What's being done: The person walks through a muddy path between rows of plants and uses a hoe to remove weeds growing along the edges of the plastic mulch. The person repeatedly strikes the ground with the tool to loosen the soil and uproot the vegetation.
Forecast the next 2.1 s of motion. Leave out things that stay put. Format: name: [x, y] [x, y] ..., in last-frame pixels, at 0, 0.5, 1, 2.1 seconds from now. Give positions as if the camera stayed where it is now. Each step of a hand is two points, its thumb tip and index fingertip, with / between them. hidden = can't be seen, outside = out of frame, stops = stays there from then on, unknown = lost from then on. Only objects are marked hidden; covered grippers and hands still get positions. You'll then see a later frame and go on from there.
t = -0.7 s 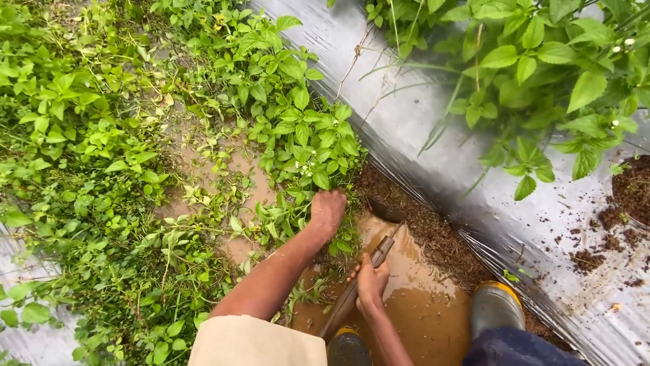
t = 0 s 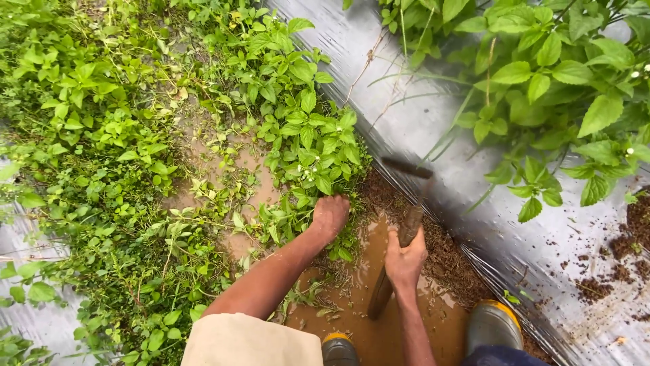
small hoe with wooden handle: [407, 230] [397, 235] [389, 248] [368, 258]
left hand: [336, 212]/[336, 210] [336, 216]/[332, 219] [360, 211]/[358, 195] [344, 219]/[343, 217]
right hand: [394, 235]/[397, 225] [383, 234]/[384, 232] [383, 246]/[384, 246] [359, 249]/[359, 251]

